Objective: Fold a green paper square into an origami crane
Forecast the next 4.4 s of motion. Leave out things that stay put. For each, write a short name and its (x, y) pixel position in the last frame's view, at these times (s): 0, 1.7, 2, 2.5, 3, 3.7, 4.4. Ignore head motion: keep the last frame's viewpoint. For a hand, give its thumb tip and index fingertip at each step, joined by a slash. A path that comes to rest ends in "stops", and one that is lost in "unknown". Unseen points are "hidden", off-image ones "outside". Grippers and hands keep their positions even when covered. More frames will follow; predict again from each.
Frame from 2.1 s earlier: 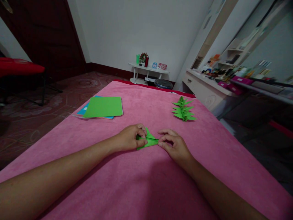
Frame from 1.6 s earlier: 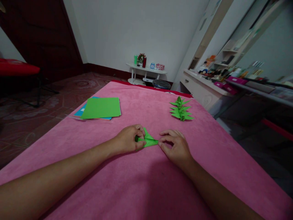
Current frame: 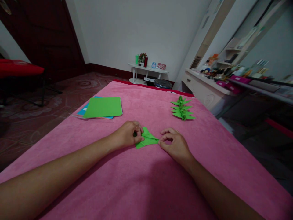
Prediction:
partly folded green origami paper: (146, 139) (146, 136) (145, 136) (150, 122) (148, 125) (148, 121) (148, 124)
left hand: (143, 138)/(139, 140) (140, 140)/(145, 120) (141, 139)/(147, 119) (149, 127)/(149, 130) (149, 129)/(147, 130) (148, 128)/(147, 128) (146, 127)/(148, 128)
right hand: (161, 141)/(160, 143) (152, 143)/(151, 129) (150, 146)/(151, 142) (149, 131)/(149, 132) (150, 128)/(149, 125) (148, 128)/(148, 130) (149, 129)/(150, 132)

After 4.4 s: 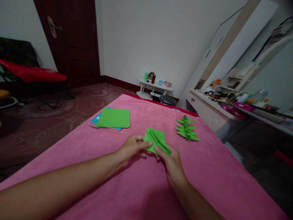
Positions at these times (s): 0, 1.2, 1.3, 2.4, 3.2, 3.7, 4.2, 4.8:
partly folded green origami paper: (155, 141) (153, 143) (153, 143) (154, 165) (154, 167) (153, 166) (152, 166) (148, 166)
left hand: (154, 144)/(154, 144) (153, 142)/(153, 147) (152, 140)/(152, 148) (151, 162)/(152, 154) (149, 177)/(148, 174) (145, 172)/(144, 175) (145, 175)/(144, 179) (141, 175)/(143, 174)
right hand: (156, 146)/(156, 149) (154, 149)/(155, 153) (153, 149)/(154, 154) (162, 163)/(163, 154) (158, 171)/(159, 171) (156, 167)/(159, 170) (156, 168)/(158, 170) (150, 176)/(151, 173)

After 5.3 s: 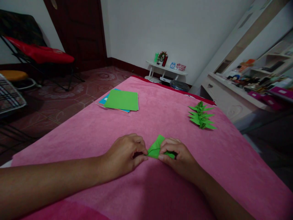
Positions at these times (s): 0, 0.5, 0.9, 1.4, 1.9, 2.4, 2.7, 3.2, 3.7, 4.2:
partly folded green origami paper: (157, 150) (157, 150) (157, 151) (158, 151) (159, 151) (159, 151) (159, 150) (158, 151) (160, 149) (165, 150)
left hand: (147, 157)/(148, 158) (144, 158)/(146, 161) (142, 162)/(147, 157) (146, 157)/(148, 161) (147, 156)/(146, 160) (148, 156)/(146, 159) (146, 156)/(145, 159) (146, 156)/(145, 159) (152, 158)/(164, 160) (152, 158)/(166, 162)
right hand: (159, 155)/(161, 159) (160, 159)/(161, 160) (160, 161)/(162, 160) (162, 160)/(163, 159) (164, 158)/(167, 161) (164, 154)/(168, 159) (165, 154)/(168, 157) (164, 154)/(167, 156) (164, 154)/(165, 156) (171, 149)/(172, 153)

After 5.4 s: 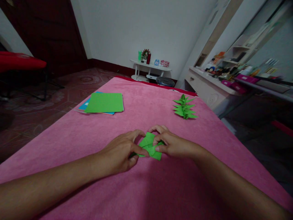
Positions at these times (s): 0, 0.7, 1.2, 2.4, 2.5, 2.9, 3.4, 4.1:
partly folded green origami paper: (150, 146) (151, 146) (151, 146) (159, 119) (158, 121) (155, 130) (152, 139) (144, 146)
left hand: (136, 156)/(152, 157) (136, 157)/(154, 156) (136, 157)/(154, 157) (144, 114)/(142, 111) (148, 113)/(152, 120) (152, 122)/(156, 129) (156, 130)/(158, 133) (150, 137)/(152, 138)
right hand: (156, 150)/(154, 149) (158, 147)/(157, 148) (161, 143)/(161, 145) (164, 123)/(161, 125) (161, 125)/(158, 127) (164, 126)/(160, 132) (162, 130)/(160, 132) (156, 148)/(154, 144)

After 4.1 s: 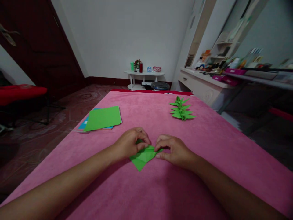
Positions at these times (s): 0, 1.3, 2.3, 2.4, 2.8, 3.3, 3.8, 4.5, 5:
partly folded green origami paper: (144, 156) (146, 155) (146, 155) (145, 155) (145, 154) (144, 154) (146, 145) (142, 158) (142, 159)
left hand: (149, 146)/(151, 147) (145, 154)/(141, 155) (143, 156)/(142, 153) (141, 155)/(143, 154) (137, 160)/(144, 164) (136, 172)/(146, 162) (139, 146)/(143, 147) (143, 145)/(143, 147) (144, 144)/(141, 147)
right hand: (157, 156)/(155, 153) (155, 153)/(156, 154) (164, 149)/(164, 148) (164, 150)/(163, 148) (162, 150)/(155, 153) (164, 155)/(156, 153) (155, 153)/(152, 145) (148, 148)/(149, 150) (148, 149)/(151, 152)

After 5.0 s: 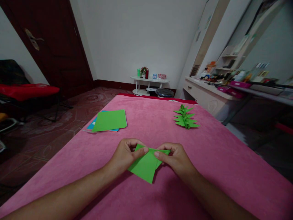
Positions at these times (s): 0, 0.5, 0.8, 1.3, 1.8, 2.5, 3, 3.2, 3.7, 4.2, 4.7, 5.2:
partly folded green origami paper: (147, 163) (148, 162) (155, 164) (154, 154) (151, 159) (150, 160) (151, 165) (151, 165) (153, 158) (150, 158) (151, 154) (153, 145)
left hand: (150, 149)/(146, 151) (152, 153)/(148, 153) (157, 159)/(152, 157) (154, 153)/(153, 150) (148, 144)/(151, 151) (145, 143)/(148, 152) (148, 146)/(150, 156) (147, 146)/(149, 156) (149, 148)/(149, 143) (143, 140)/(148, 147) (147, 147)/(143, 152) (146, 143)/(153, 151)
right hand: (154, 154)/(156, 157) (156, 150)/(157, 153) (162, 141)/(164, 141) (156, 148)/(159, 148) (153, 153)/(156, 149) (155, 152)/(156, 151) (152, 153)/(155, 155) (152, 152)/(155, 155) (152, 149)/(157, 146) (152, 150)/(156, 149) (152, 151)/(155, 150) (165, 150)/(156, 148)

